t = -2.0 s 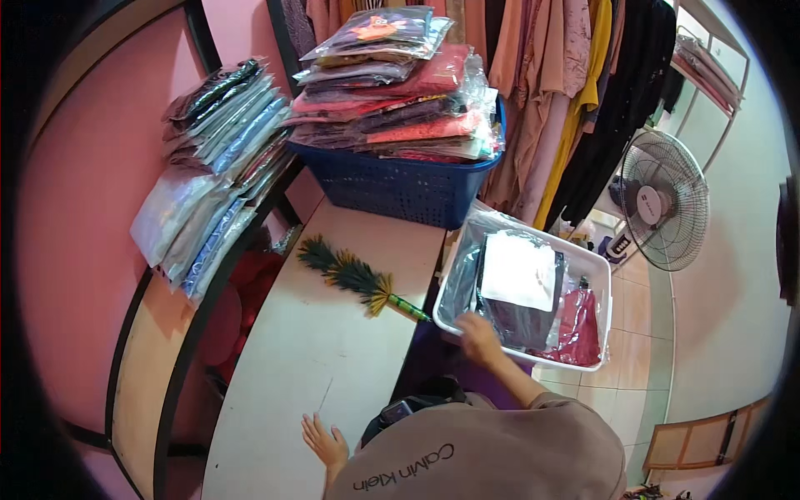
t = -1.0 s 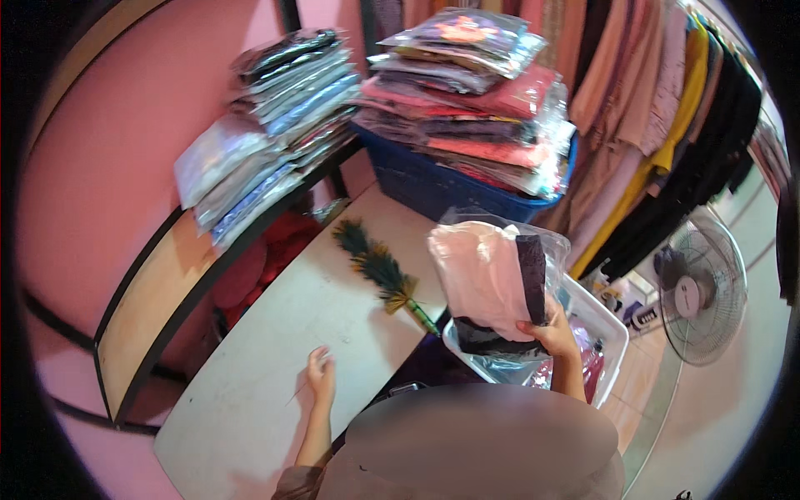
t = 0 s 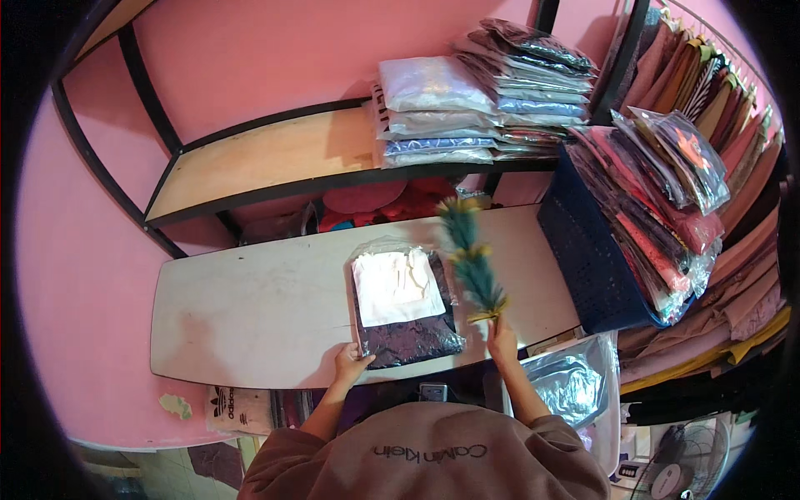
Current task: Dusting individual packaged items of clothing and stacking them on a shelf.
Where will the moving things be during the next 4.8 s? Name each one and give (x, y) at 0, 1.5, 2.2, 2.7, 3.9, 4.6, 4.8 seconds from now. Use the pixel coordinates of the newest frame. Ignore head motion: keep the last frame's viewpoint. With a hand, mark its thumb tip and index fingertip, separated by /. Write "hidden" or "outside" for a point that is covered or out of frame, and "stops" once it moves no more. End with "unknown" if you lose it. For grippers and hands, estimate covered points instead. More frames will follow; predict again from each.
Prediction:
green and yellow feather duster: (474, 269) (500, 272) (494, 258) (494, 258) (437, 256) (407, 322) (435, 280)
bagged black and white garment: (402, 305) (405, 305) (407, 216) (399, 266) (398, 273) stops
left hand: (372, 355)/(361, 345) (362, 323)/(351, 324) (354, 223)/(351, 214) (383, 356)/(382, 332) (364, 356)/(373, 345) stops
right hand: (487, 324)/(496, 317) (511, 301)/(528, 297) (466, 219)/(473, 189) (456, 338)/(453, 299) (464, 295)/(464, 290) (456, 335)/(455, 327) (473, 319)/(472, 313)

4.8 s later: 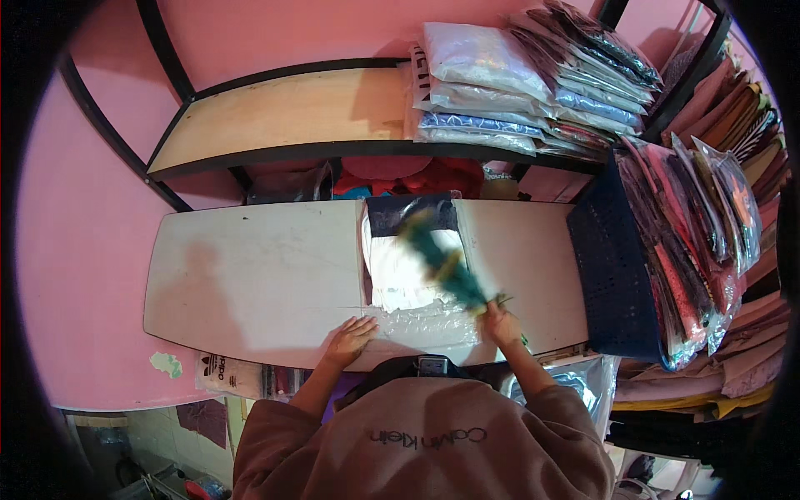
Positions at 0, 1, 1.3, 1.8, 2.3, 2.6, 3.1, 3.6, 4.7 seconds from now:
green and yellow feather duster: (451, 271) (519, 265) (519, 265) (519, 265) (517, 267) (440, 269) (437, 261) (519, 259) (524, 250)
left hand: (366, 339)/(375, 329) (363, 327)/(373, 320) (364, 307)/(364, 309) (363, 291)/(359, 297) (362, 291)/(362, 302) (361, 290)/(362, 300) (363, 290)/(366, 302) (364, 293)/(361, 298) (349, 247)/(349, 249)
right hand: (482, 316)/(483, 309) (482, 325)/(469, 311) (480, 296)/(476, 299) (458, 288)/(464, 277) (515, 309)/(532, 299) (474, 323)/(474, 315) (468, 312)/(468, 306) (522, 299)/(529, 294) (482, 250)/(483, 248)

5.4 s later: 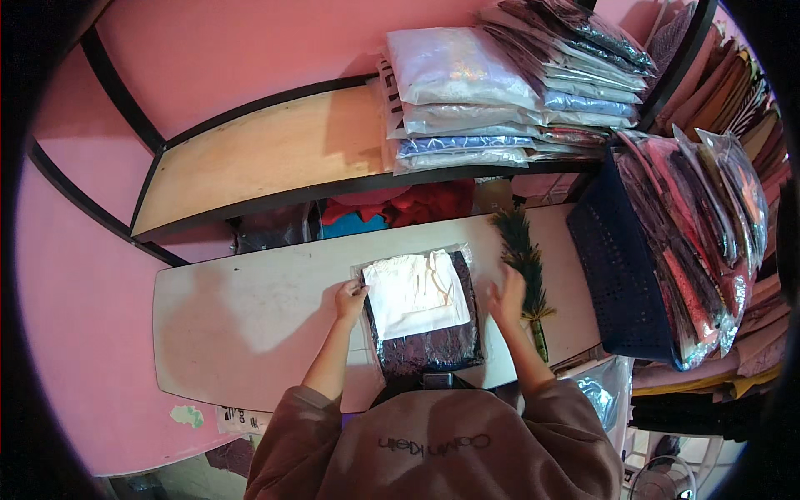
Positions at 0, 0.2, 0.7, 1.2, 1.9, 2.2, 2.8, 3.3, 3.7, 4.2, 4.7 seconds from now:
green and yellow feather duster: (526, 272) (529, 277) (458, 311) (482, 310) (522, 279) stops
bagged black and white garment: (420, 311) (425, 310) (417, 314) (419, 309) (417, 304) (420, 306) (437, 262) (532, 185) (609, 49) (588, 18) (593, 19)
left hand: (367, 287)/(356, 279) (368, 290)/(361, 286) (364, 286)/(359, 281) (364, 285)/(358, 280) (363, 284)/(358, 281) (375, 284)/(372, 278) (383, 242)/(386, 233) (478, 142)/(483, 132) outside (448, 120)/(439, 111) (379, 317)/(381, 308)
right hand: (495, 283)/(509, 268) (530, 325)/(545, 318) (488, 359)/(496, 358) (490, 357)/(499, 356) (525, 331)/(539, 326) (466, 355)/(482, 342) (502, 322)/(505, 309) (538, 277)/(558, 256) (636, 114)/(646, 109) (612, 21)/(617, 31) (603, 29)/(649, 47)

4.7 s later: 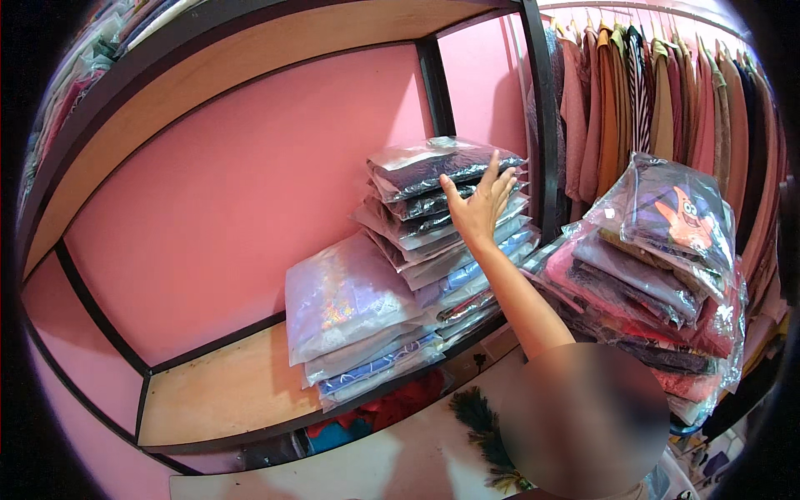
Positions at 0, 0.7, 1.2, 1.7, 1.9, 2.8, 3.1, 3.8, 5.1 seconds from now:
bagged black and white garment: (440, 165) (437, 165) (456, 175) stops
left hand: outside outside outside outside outside/(366, 499) outside/(361, 496) outside/(359, 496) outside/(361, 496) outside
right hand: (443, 180)/(497, 156) (436, 178)/(471, 151) (447, 219)/(487, 186) outside outside unknown

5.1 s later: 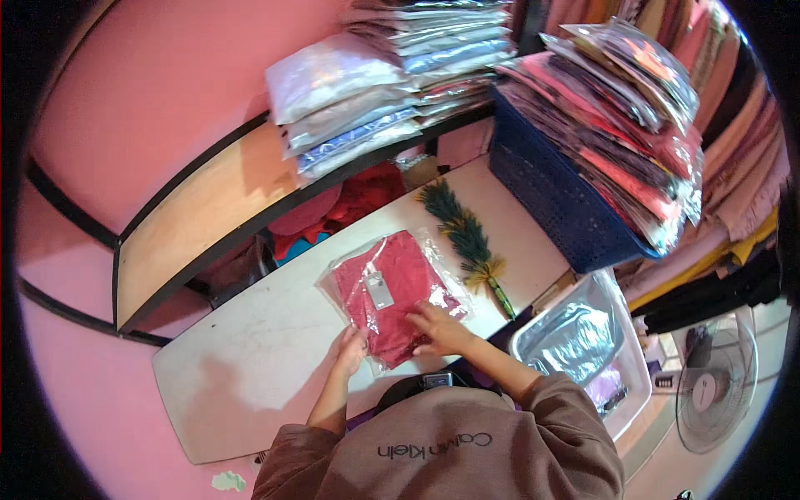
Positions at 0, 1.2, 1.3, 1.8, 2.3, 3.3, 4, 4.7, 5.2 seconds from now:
green and yellow feather duster: (468, 241) (468, 241) (468, 241) (468, 241) (468, 241) (395, 305) (417, 314) (410, 254) (460, 236)
bagged red garment: (391, 297) (387, 290) (382, 283) (350, 250) (354, 266) (338, 285) (345, 295) (349, 301) (356, 294)
left hand: (353, 324)/(361, 326) (345, 272)/(336, 273) (337, 265)/(332, 268) (353, 347)/(349, 324) (370, 351)/(364, 344) (373, 381)/(378, 372) (375, 392)/(377, 388) (376, 396)/(378, 389) (374, 389)/(373, 374)
right hand: (417, 348)/(409, 316) (417, 250)/(419, 240) (416, 239)/(418, 232) (447, 308)/(436, 283) (458, 319)/(448, 309) (454, 301)/(462, 293) (473, 311)/(477, 300) (458, 281)/(467, 274) (490, 273)/(501, 267)

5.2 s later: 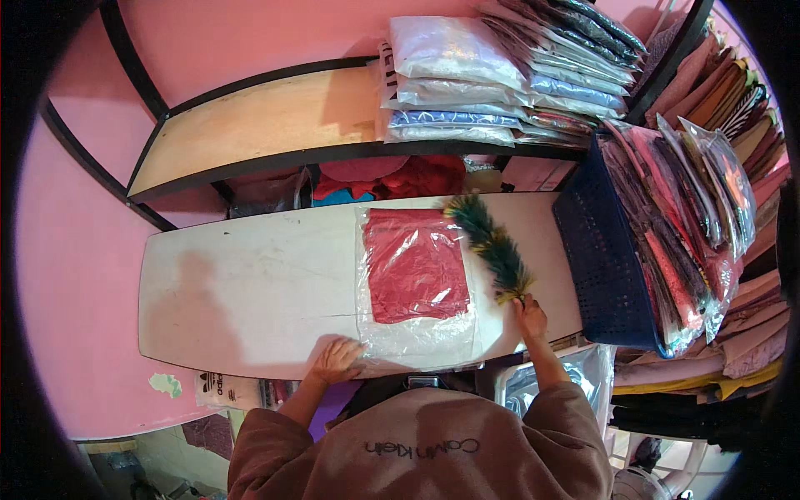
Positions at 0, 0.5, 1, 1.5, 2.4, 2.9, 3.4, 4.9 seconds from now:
green and yellow feather duster: (499, 255) (503, 258) (503, 258) (503, 258) (432, 271) (514, 253) (515, 254) (405, 312)
bagged red garment: (416, 269) (413, 269) (411, 267) (409, 267) (408, 266) (414, 265) (412, 251) (413, 284)
left hand: (356, 363)/(362, 349) (363, 348)/(368, 343) (358, 299)/(353, 299) (355, 300)/(338, 284) (367, 319)/(361, 295) (365, 327)/(361, 301) (350, 293)/(349, 288) (350, 272)/(347, 265)
right hand: (510, 302)/(521, 300) (475, 337)/(470, 330) (466, 287)/(471, 291) (490, 297)/(504, 281) (455, 325)/(462, 322) (507, 297)/(519, 295) (469, 294)/(467, 287) (454, 351)/(464, 349)

